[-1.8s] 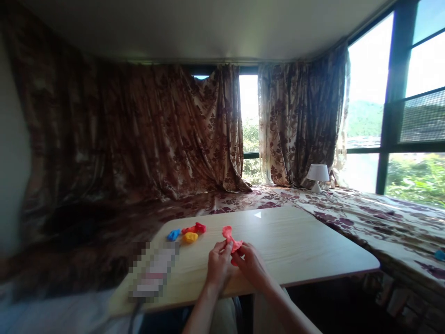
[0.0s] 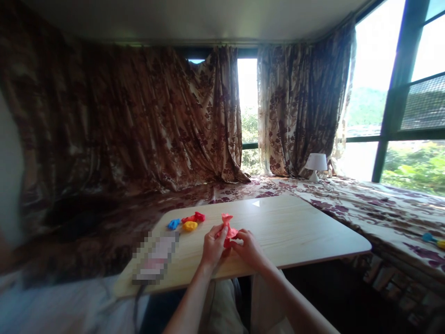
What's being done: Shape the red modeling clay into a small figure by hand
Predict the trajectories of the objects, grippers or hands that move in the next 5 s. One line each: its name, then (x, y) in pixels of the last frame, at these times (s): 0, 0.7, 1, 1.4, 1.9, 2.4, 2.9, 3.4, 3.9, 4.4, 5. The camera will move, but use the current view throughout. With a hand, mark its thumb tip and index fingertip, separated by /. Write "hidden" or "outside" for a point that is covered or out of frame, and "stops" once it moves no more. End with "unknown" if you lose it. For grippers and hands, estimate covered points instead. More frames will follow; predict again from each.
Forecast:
coral-red clay figure: (229, 231) (223, 232) (220, 231) (222, 231) (221, 231) (221, 230) (217, 227) (222, 229) (221, 228) (222, 230) (227, 230)
left hand: (227, 228)/(229, 226) (223, 231)/(224, 227) (219, 228)/(220, 229) (220, 229)/(221, 229) (221, 230)/(222, 228) (220, 230)/(222, 229) (214, 227)/(215, 227) (219, 231)/(221, 226) (222, 230)/(223, 227) (221, 230)/(224, 227) (226, 232)/(228, 228)
right hand: (231, 242)/(230, 243) (228, 242)/(225, 246) (226, 243)/(228, 236) (230, 241)/(228, 242) (228, 239)/(229, 244) (228, 241)/(229, 245) (230, 233)/(230, 244) (231, 233)/(230, 231) (228, 235)/(231, 237) (226, 238)/(226, 237) (228, 238)/(227, 242)

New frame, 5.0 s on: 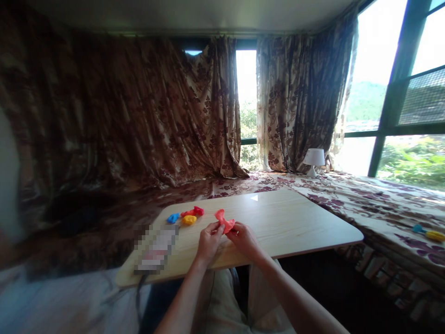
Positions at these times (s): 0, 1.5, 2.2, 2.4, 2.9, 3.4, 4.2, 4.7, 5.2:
left hand: (224, 225)/(226, 222) (223, 226)/(224, 222) (222, 228)/(225, 226) (221, 226)/(224, 224) (223, 226)/(225, 223) (219, 223)/(222, 222) (216, 221)/(218, 220) (227, 224)/(225, 216) (227, 225)/(229, 221)
right hand: (226, 231)/(226, 235) (228, 227)/(223, 227) (232, 235)/(226, 223) (236, 233)/(229, 223) (229, 235)/(223, 229) (230, 229)/(228, 216) (230, 223)/(232, 220) (234, 222)/(231, 227) (231, 225)/(228, 229)

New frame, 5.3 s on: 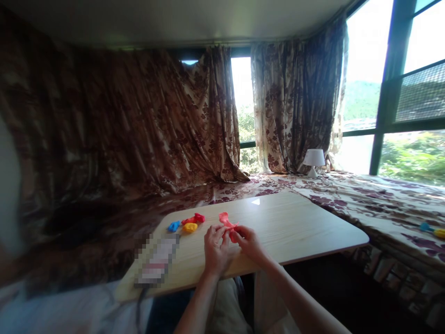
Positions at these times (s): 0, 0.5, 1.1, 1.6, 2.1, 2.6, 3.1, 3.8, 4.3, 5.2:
coral-red clay figure: (229, 227) (232, 226) (229, 225) (232, 225) (233, 226) (234, 223) (233, 228) (234, 234) (235, 237) (233, 242)

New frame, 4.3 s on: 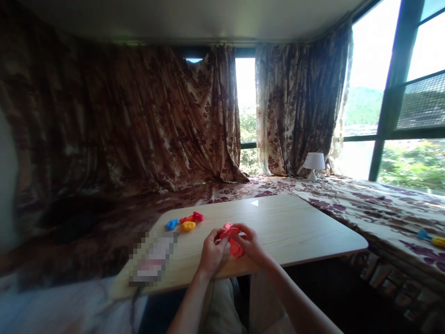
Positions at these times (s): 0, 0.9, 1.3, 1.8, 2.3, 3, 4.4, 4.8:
right hand: (231, 234)/(230, 231) (231, 235)/(228, 234) (234, 231)/(230, 231) (235, 229)/(232, 236) (235, 229)/(234, 235) (234, 230)/(233, 227) (234, 231)/(230, 230) (240, 226)/(234, 226)

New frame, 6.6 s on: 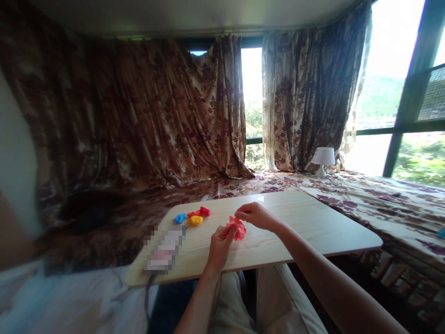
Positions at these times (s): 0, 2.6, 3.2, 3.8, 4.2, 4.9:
left hand: (236, 229)/(238, 228) (236, 230)/(239, 229) (237, 230)/(239, 228) (236, 230)/(239, 231) (236, 229)/(239, 229) (227, 225)/(232, 223)

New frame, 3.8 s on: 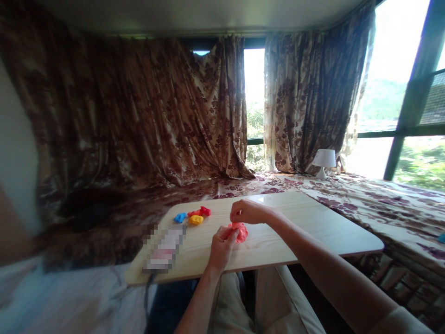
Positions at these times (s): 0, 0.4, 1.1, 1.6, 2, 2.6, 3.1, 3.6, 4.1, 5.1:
coral-red clay figure: (239, 232) (239, 232) (233, 227) (229, 220) (231, 220) (232, 220) (234, 226) (232, 225) (229, 220) (233, 219)
left hand: (237, 230)/(240, 231) (237, 229)/(240, 229) (228, 225)/(233, 223) (228, 219)/(228, 219) (231, 220)/(231, 219) (234, 220)/(234, 222) (233, 225)/(235, 225) (233, 222)/(235, 225) (231, 217)/(232, 223) (234, 218)/(235, 220)
right hand: (235, 219)/(233, 223) (234, 218)/(233, 222) (242, 218)/(237, 215) (233, 228)/(229, 231) (232, 229)/(231, 235) (235, 228)/(235, 233) (239, 236)/(240, 239) (238, 234)/(237, 236) (234, 231)/(236, 239) (237, 226)/(238, 234)

